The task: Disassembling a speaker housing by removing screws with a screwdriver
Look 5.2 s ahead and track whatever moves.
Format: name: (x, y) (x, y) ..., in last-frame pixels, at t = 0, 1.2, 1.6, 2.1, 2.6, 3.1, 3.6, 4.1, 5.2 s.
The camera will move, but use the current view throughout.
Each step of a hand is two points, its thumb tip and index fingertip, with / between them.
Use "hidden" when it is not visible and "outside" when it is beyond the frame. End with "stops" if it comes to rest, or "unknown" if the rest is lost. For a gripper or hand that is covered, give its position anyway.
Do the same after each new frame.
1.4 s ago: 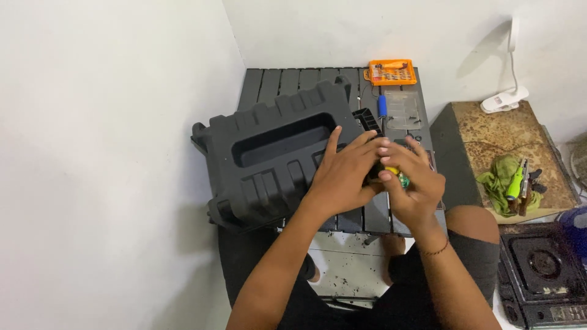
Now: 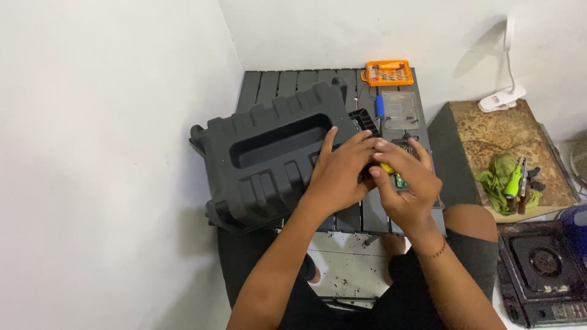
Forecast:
right hand: (371, 168)/(376, 156) (367, 168)/(376, 155) (377, 169)/(375, 155) (371, 173)/(371, 159) (372, 180)/(377, 160) (367, 167)/(380, 157) (371, 164)/(378, 153) (360, 166)/(377, 145) (373, 165)/(382, 160)

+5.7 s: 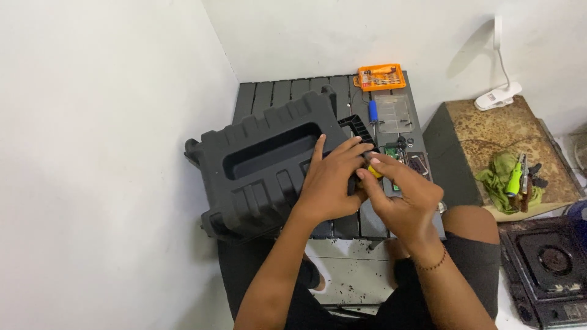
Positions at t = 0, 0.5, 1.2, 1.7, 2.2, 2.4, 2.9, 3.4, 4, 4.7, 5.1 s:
yellow and black screwdriver: (373, 171) (377, 172) (372, 172) (370, 170) (373, 177) (375, 175) (367, 174) (370, 175) (361, 174) (370, 172) (368, 170)
left hand: (363, 190)/(370, 170) (368, 185)/(372, 167) (365, 185)/(372, 164) (367, 183)/(372, 158) (365, 185)/(372, 159) (364, 189)/(373, 163) (368, 185)/(372, 159) (365, 189)/(373, 160) (362, 183)/(372, 157) stops
right hand: (360, 171)/(371, 165) (360, 174)/(372, 167) (366, 172)/(360, 164) (365, 170)/(358, 162) (359, 174)/(358, 166) (361, 174)/(359, 165) (366, 170)/(357, 162) (358, 170)/(353, 164) (357, 171)/(353, 160) (357, 173)/(357, 159) (362, 171)/(359, 159)

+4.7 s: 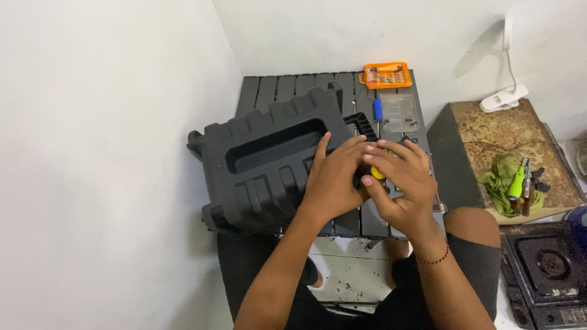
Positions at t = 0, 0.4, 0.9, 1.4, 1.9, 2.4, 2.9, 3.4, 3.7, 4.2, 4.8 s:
right hand: (363, 173)/(363, 158) (368, 170)/(365, 159) (366, 171)/(365, 160) (370, 171)/(367, 158) (370, 172)/(365, 158) (369, 171)/(369, 158) (374, 172)/(369, 157) (365, 175)/(365, 159) (365, 177)/(366, 158) (378, 172)/(370, 154) (376, 172)/(373, 156)

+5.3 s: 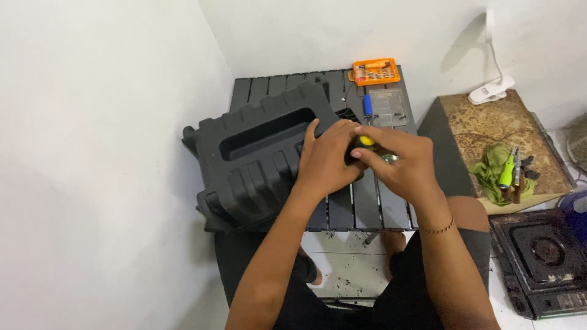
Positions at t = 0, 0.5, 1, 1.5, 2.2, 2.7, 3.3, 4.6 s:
black plastic speaker housing: (269, 155) (274, 144) (275, 139) (272, 141) (272, 145) (274, 141) (276, 139) (271, 139)
yellow and black screwdriver: (365, 141) (365, 114) (365, 107) (364, 116) (361, 124) (363, 125) (361, 138) (368, 142)
left hand: (365, 161)/(365, 134) (361, 135)/(357, 110) (361, 128)/(358, 108) (357, 137)/(357, 105) (324, 153)/(302, 113) (323, 153)/(303, 115) (323, 164)/(304, 118) (361, 156)/(364, 136)
right hand: (354, 151)/(356, 130) (352, 121)/(356, 102) (353, 114)/(357, 93) (352, 119)/(357, 96) (353, 119)/(357, 97) (351, 120)/(356, 96) (351, 142)/(353, 120) (359, 148)/(363, 131)

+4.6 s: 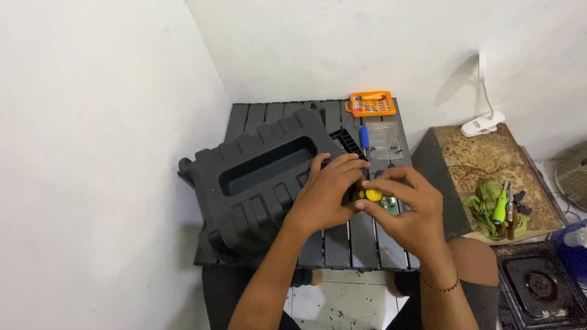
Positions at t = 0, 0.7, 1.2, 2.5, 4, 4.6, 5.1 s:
yellow and black screwdriver: (370, 195) (364, 189) (363, 189) (372, 192) (369, 186) (369, 190) (367, 182)
right hand: (360, 200)/(364, 184) (359, 199)/(368, 179) (360, 197)/(369, 179) (373, 197)/(375, 185) (363, 191)/(373, 180) (360, 193)/(373, 181) (369, 187)/(376, 176)

